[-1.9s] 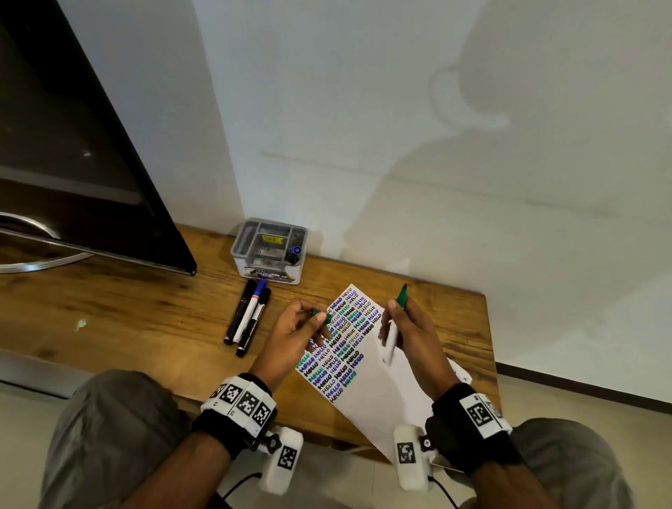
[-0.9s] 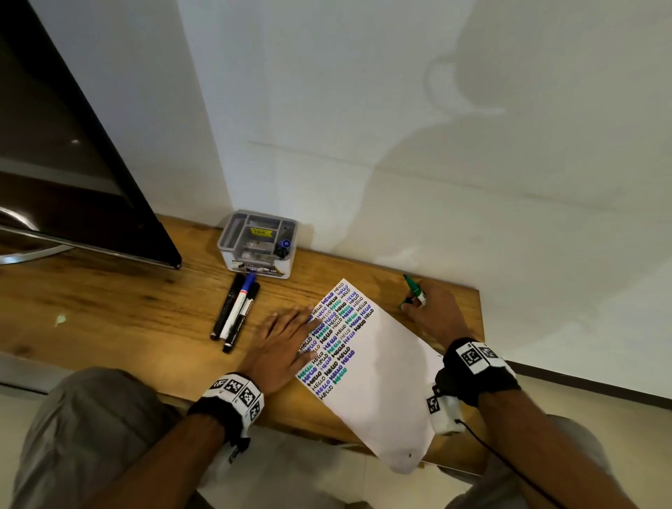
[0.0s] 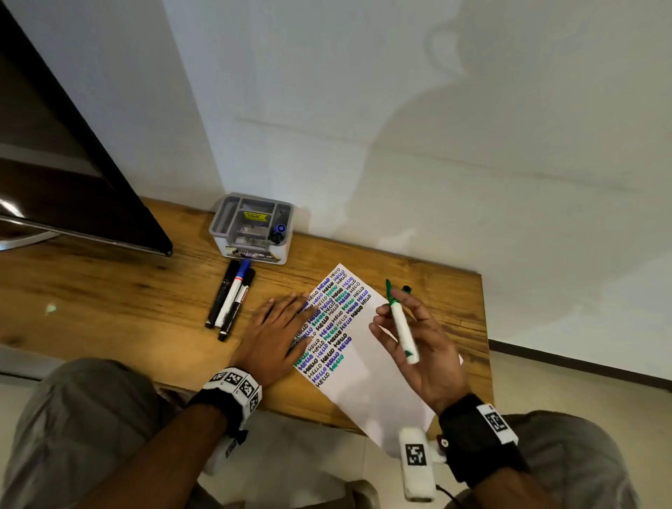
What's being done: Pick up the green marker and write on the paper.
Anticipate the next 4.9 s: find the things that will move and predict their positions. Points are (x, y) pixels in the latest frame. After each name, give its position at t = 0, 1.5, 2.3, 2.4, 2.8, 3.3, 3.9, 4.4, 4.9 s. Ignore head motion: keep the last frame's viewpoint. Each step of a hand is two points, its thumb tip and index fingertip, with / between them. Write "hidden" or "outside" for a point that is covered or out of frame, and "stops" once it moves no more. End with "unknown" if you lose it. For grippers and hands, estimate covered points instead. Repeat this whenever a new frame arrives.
white marker with green tip: (401, 324) (380, 351) (384, 350) (383, 350) (383, 349) (386, 349) (389, 346) (389, 345) (432, 286)
right hand: (395, 323)/(385, 297) (352, 356)/(357, 348) (357, 352)/(363, 347) (357, 353)/(362, 348) (358, 352)/(362, 346) (360, 351)/(364, 347) (364, 348)/(368, 344) (365, 347)/(369, 344) (407, 291)/(418, 270)

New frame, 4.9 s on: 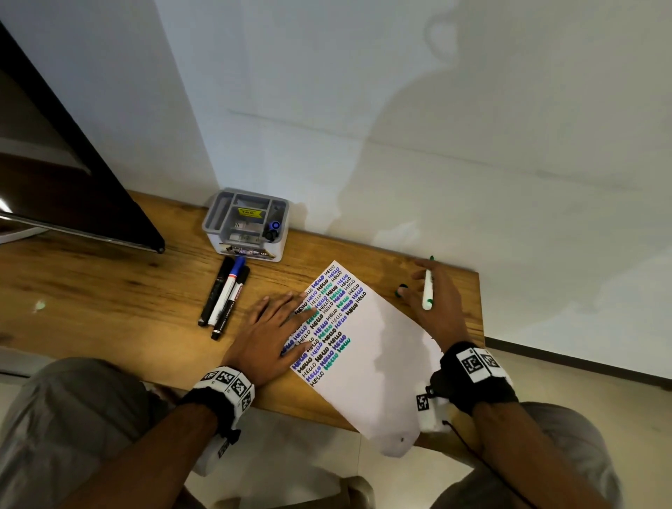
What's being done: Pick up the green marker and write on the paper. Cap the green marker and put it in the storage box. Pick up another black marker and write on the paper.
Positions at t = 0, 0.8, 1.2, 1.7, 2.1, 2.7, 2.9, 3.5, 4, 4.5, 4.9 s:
white marker with green tip: (428, 285) (402, 316) (357, 337) (378, 329) (357, 328) (355, 331) (350, 335) (338, 247) (284, 204) (278, 222) (278, 222)
green marker cap: (402, 291) (361, 324) (305, 343) (297, 331) (307, 336) (302, 333) (299, 335) (339, 225) (297, 196) (282, 219) (282, 219)
left hand: (309, 341)/(314, 308) (307, 332)/(315, 294) (315, 356)/(314, 341) (298, 347)/(294, 330) (303, 348)/(300, 334) (298, 343)/(297, 332) (296, 344)/(296, 332) (283, 326)/(284, 291) (282, 343)/(289, 309) (271, 324)/(274, 302) (237, 305)/(222, 294)
right hand: (403, 290)/(414, 269) (369, 322)/(382, 300) (319, 345)/(329, 318) (355, 332)/(351, 325) (335, 338)/(333, 330) (335, 340)/(333, 329) (336, 340)/(330, 330) (328, 265)/(333, 257) (285, 210)/(276, 200) (317, 260)/(306, 251) (321, 332)/(311, 332)

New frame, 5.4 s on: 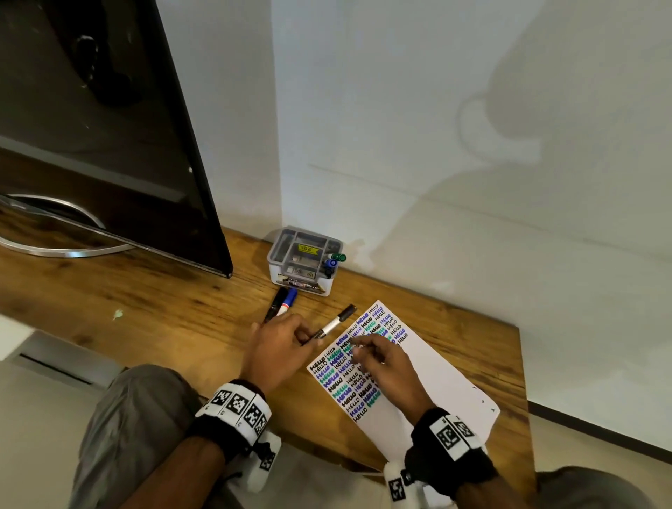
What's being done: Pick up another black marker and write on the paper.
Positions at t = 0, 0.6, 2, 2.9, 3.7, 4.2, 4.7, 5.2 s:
black marker with white label: (331, 325) (374, 375) (431, 335) (459, 357) (425, 365) (417, 374) stops
black marker cap: (346, 313) (359, 361) (410, 338) (443, 335) stops
left hand: (323, 339)/(311, 336) (349, 350)/(355, 348) (357, 372)/(360, 356) (352, 380)/(360, 354) (356, 394)/(372, 368) stops
right hand: (357, 350)/(351, 344) (362, 374)/(356, 372) (409, 345)/(413, 338) (458, 340)/(461, 315) (405, 361)/(400, 354) (396, 372)/(398, 368) stops

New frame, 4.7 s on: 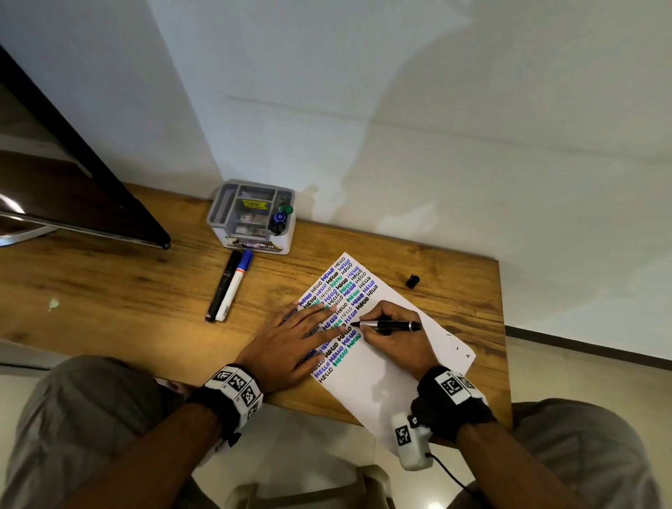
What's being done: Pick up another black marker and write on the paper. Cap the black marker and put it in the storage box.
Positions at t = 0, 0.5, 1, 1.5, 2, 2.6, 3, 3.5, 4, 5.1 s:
black marker with white label: (387, 325) (388, 325) (388, 324) (388, 322) (391, 322) (392, 319) (392, 319) (445, 287) (416, 284) (401, 352)
black marker cap: (412, 281) (412, 281) (412, 281) (412, 281) (412, 281) (412, 281) (412, 281) (412, 281) hidden (312, 343)
left hand: (324, 353)/(341, 324) (323, 353)/(341, 324) (323, 354)/(341, 324) (322, 354)/(340, 324) (322, 354)/(340, 324) (323, 353)/(340, 324) (324, 354)/(341, 324) (325, 354)/(342, 325) (323, 354)/(340, 325) (317, 360)/(313, 348)
right hand: (362, 328)/(365, 322) (363, 326)/(366, 322) (363, 324)/(366, 321) (365, 324)/(366, 319) (367, 324)/(369, 320) (369, 322)/(370, 316) (369, 322)/(369, 316) (425, 273)/(417, 266) (416, 291)/(399, 270) (373, 337)/(358, 318)

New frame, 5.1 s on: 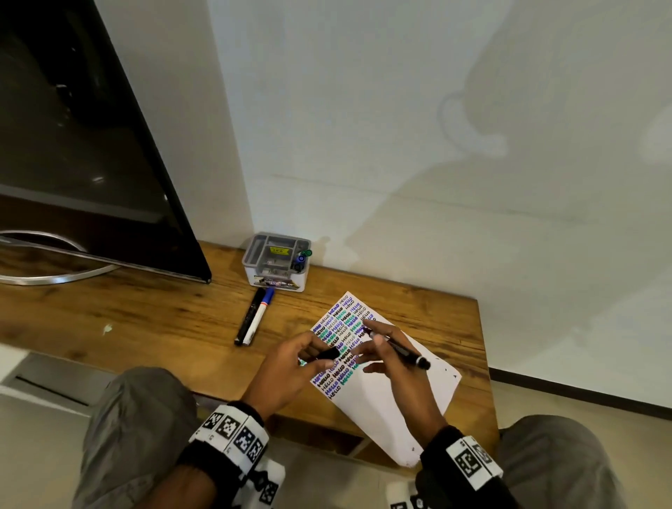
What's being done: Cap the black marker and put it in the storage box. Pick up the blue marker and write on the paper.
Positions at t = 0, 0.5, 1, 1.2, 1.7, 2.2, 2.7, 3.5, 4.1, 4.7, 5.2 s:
black marker with white label: (399, 348) (387, 357) (360, 363) (358, 366) (349, 373) (327, 290) (259, 243) (253, 253) stops
black marker cap: (328, 354) (330, 358) (326, 352) (326, 354) (319, 354) (348, 280) (272, 233) (252, 251) stops
white marker with blue tip: (257, 319) (257, 319) (257, 319) (257, 319) (257, 319) (257, 319) (257, 319) (257, 319) (274, 320) (330, 341) (325, 346)
blue marker cap: (268, 296) (268, 296) (268, 296) (268, 296) (268, 296) (268, 296) (268, 296) (268, 296) (285, 303) (317, 317) (315, 339)
left hand: (334, 364)/(330, 354) (333, 368)/(333, 356) (332, 361)/(331, 350) (327, 361)/(329, 353) (323, 360)/(325, 353) (295, 341)/(301, 323) (295, 356)/(300, 332) (267, 326)/(261, 311) (273, 329)/(260, 328) (300, 318)/(301, 314) (307, 334)/(304, 335)
right hand: (377, 339)/(365, 326) (366, 354)/(366, 353) (375, 355)/(361, 348) (359, 370)/(354, 364) (349, 363)/(341, 376) (327, 293)/(327, 287) (261, 239)/(255, 237) (271, 246)/(263, 228) (320, 339)/(313, 337) (320, 325)/(319, 331) (302, 340)/(304, 344)

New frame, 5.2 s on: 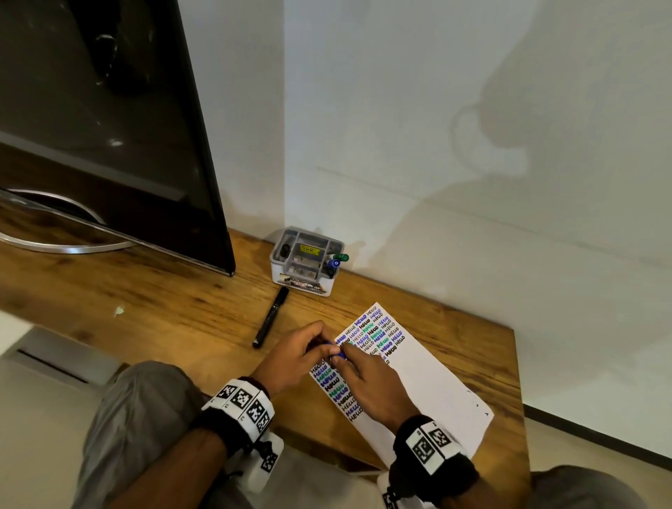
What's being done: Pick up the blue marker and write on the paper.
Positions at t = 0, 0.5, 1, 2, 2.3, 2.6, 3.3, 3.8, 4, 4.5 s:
white marker with blue tip: (354, 364) (357, 365) (371, 339) (457, 342) (465, 346) (424, 375) (419, 384) stops
blue marker cap: (341, 354) (345, 352) (345, 344) (436, 338) stops
left hand: (336, 349)/(333, 351) (336, 346)/(335, 346) (337, 345)/(336, 338) (345, 364)/(348, 337) (343, 373)/(351, 346) stops
right hand: (331, 356)/(330, 358) (332, 357)/(333, 355) (348, 345)/(350, 341) (456, 329)/(461, 306) (448, 348)/(443, 321) (406, 369)/(401, 368) (396, 384)/(402, 383) stops

